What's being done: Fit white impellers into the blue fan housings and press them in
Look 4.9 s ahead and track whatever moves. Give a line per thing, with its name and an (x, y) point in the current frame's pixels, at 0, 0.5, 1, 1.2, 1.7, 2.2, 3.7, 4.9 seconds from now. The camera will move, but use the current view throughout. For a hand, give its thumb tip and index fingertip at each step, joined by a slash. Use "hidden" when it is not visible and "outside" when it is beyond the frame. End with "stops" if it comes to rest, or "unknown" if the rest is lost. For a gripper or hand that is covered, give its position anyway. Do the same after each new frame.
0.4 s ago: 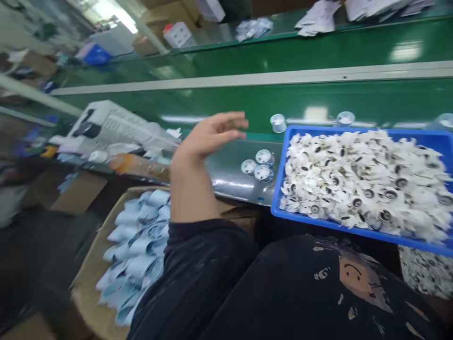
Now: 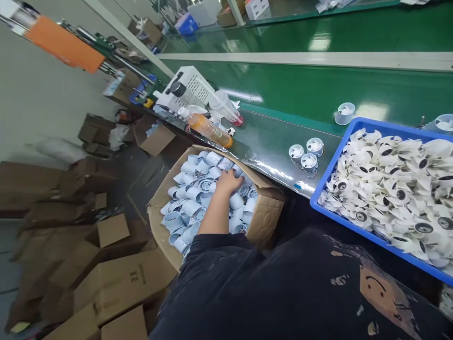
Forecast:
light blue fan housing: (236, 173) (210, 166) (394, 232) (418, 258) (421, 263) (327, 177) (365, 219) (326, 115)
left hand: (246, 178)/(236, 173) (224, 162)/(224, 159) (451, 277)/outside outside outside (361, 198)/(353, 165) (397, 243)/(416, 224) (253, 184)/(247, 183)

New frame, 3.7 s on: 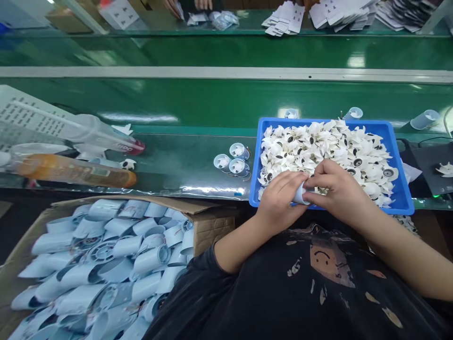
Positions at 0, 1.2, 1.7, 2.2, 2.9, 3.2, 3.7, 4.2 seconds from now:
light blue fan housing: (301, 194) (242, 119) stops
light blue fan housing: hidden (175, 215) (229, 219) (435, 232) (407, 225) (292, 174) (278, 178) (275, 180)
left hand: (313, 200)/(316, 180) (188, 213)/(181, 216) unknown

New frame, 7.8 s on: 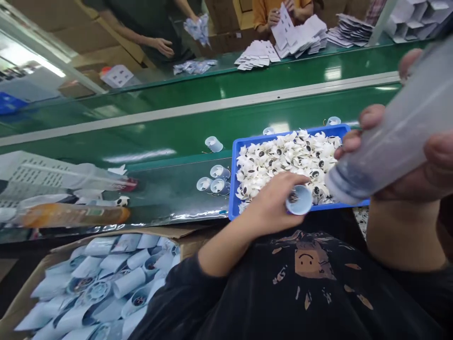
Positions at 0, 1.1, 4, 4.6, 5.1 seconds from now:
light blue fan housing: (299, 199) (227, 192) (210, 194) stops
translucent dispenser tube: (393, 137) (400, 153) (421, 135) (395, 140) hidden
left hand: (304, 211)/(307, 179) (245, 201)/(230, 181) unknown
right hand: (432, 106)/(374, 66) (325, 191)/(320, 182) (430, 127)/(432, 100) (379, 146)/(375, 128) unknown

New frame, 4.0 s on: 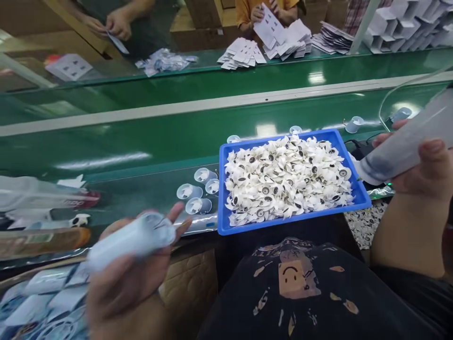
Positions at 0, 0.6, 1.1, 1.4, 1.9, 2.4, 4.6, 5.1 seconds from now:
light blue fan housing: hidden (316, 222) (319, 220) (261, 201) (244, 208) (239, 211) (174, 207) (174, 207)
light blue fan housing: hidden hidden hidden hidden hidden hidden (45, 276) (125, 239)
translucent dispenser tube: (411, 144) (387, 148) hidden hidden hidden (409, 142) hidden hidden
right hand: (428, 140)/(424, 113) (380, 158)/(369, 136) unknown

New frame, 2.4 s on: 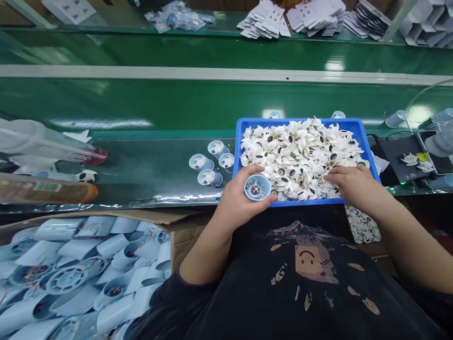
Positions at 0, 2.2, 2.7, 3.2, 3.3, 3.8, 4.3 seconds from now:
light blue fan housing: (257, 187) (186, 176) stops
light blue fan housing: hidden (46, 226) (135, 195) (334, 205) (337, 207) (327, 195) (241, 183)
translucent dispenser tube: (442, 142) hidden hidden (401, 150) (402, 152) (407, 155) (414, 159)
left hand: (275, 195)/(263, 171) (72, 219)/(36, 220) (163, 201)/(112, 181) (350, 215)/(345, 196) (355, 216)/(345, 200) (336, 218)/(339, 174) (258, 195)/(241, 172)

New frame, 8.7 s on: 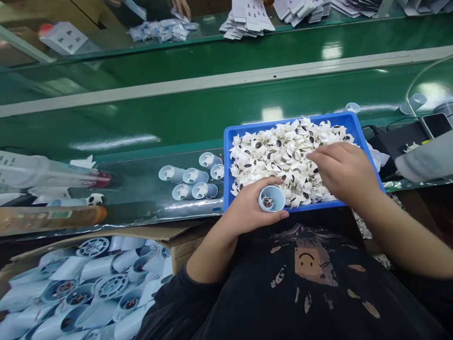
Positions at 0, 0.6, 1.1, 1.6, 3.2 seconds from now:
light blue fan housing: (271, 198) (264, 194) (271, 195) (289, 184) (293, 104)
left hand: (287, 214)/(282, 184) (275, 209)/(273, 179) (282, 209)/(278, 178) (292, 185)/(289, 154) (129, 227)/(94, 211)

